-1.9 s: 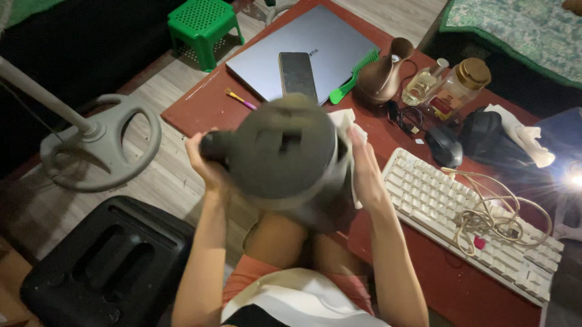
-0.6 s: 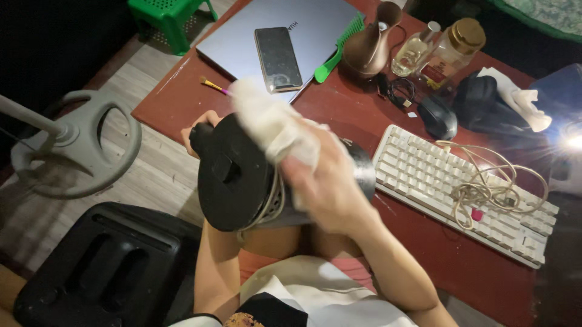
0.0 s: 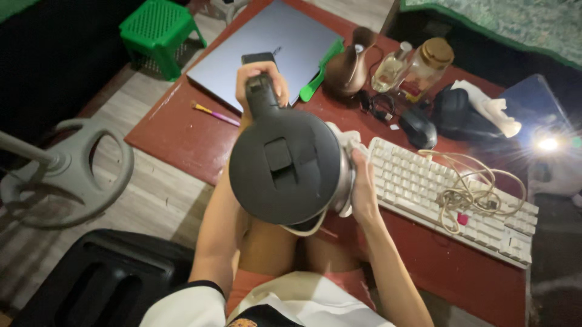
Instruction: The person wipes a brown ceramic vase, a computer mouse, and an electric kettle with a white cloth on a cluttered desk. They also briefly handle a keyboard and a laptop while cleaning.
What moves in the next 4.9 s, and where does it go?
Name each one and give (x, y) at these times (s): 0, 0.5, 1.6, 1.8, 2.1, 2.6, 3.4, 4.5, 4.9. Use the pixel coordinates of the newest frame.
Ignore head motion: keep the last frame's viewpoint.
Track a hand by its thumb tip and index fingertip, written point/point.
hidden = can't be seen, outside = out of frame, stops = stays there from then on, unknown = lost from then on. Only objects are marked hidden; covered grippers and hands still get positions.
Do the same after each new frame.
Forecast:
black electric kettle: (289, 168) (339, 154) (314, 134) (310, 137) (311, 136) (315, 134) (306, 133) (291, 167) (300, 161)
white cleaning cloth: (349, 159) (392, 109) (361, 119) (345, 153) (351, 75) (364, 73) (333, 139) (339, 122) (339, 85)
left hand: (256, 67)/(275, 88) (346, 88)/(340, 72) (348, 117)/(311, 66) (342, 112)/(310, 67) (333, 104)/(312, 69) (325, 86)/(312, 70) (322, 86)/(311, 70) (301, 87)/(297, 93) (316, 91)/(306, 82)
right hand: (360, 148)/(349, 140) (415, 118)/(385, 105) (347, 154)/(349, 133) (353, 148)/(358, 131) (358, 72)/(353, 71) (332, 74)/(329, 75) (367, 102)/(345, 107) (356, 111)/(309, 97) (313, 109)/(311, 77)

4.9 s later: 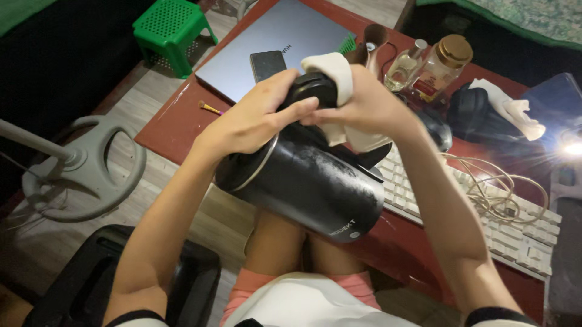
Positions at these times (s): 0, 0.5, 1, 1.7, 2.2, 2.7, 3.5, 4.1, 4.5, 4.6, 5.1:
black electric kettle: (300, 173) (292, 176) (296, 180) (295, 159) (285, 166) (280, 154) (298, 146) (328, 150) (328, 151) (323, 139) (321, 127)
white cleaning cloth: (338, 95) (399, 140) (323, 162) (355, 119) (344, 139) (354, 152) (364, 120) (452, 106) (310, 90) (332, 123) (326, 136)
left hand: (313, 103)/(304, 93) (276, 108)/(269, 105) (294, 125)/(276, 116) (278, 162)/(259, 135) (255, 156)/(240, 140) (220, 131)/(217, 132) (273, 80)/(253, 88) (344, 47)/(315, 66) (344, 198)/(288, 117) (343, 196)/(295, 118) (347, 197)/(311, 132)
right hand: (312, 120)/(309, 87) (402, 134)/(393, 129) (305, 165)/(302, 136) (358, 126)/(354, 109) (348, 149)/(352, 126) (349, 147)/(349, 137) (377, 117)/(362, 110) (490, 109)/(457, 85) (320, 126)/(316, 99) (314, 156)/(298, 125) (326, 166)/(296, 148)

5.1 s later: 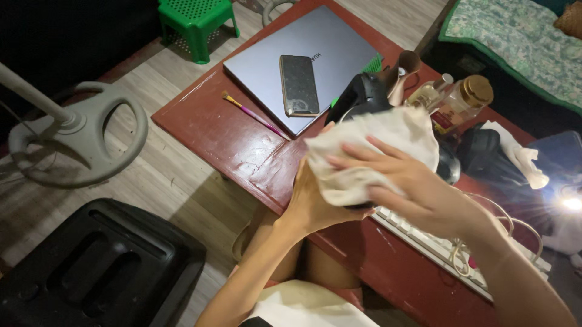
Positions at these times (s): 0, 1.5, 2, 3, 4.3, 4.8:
black electric kettle: (359, 141) (372, 147) (370, 144) (382, 148) (389, 159) (373, 179)
white cleaning cloth: (373, 153) (400, 147) (395, 140) (441, 148) (465, 263) (452, 230)
left hand: (372, 214)/(347, 144) (374, 202)/(327, 120) (375, 200)/(326, 117) (378, 208)/(330, 126) (375, 101)/(360, 104) (299, 98)/(303, 122)
right hand: (367, 183)/(338, 158) (409, 148)/(403, 138) (400, 160)/(384, 138) (430, 173)/(404, 153) (508, 261)/(483, 226) (483, 223)/(461, 202)

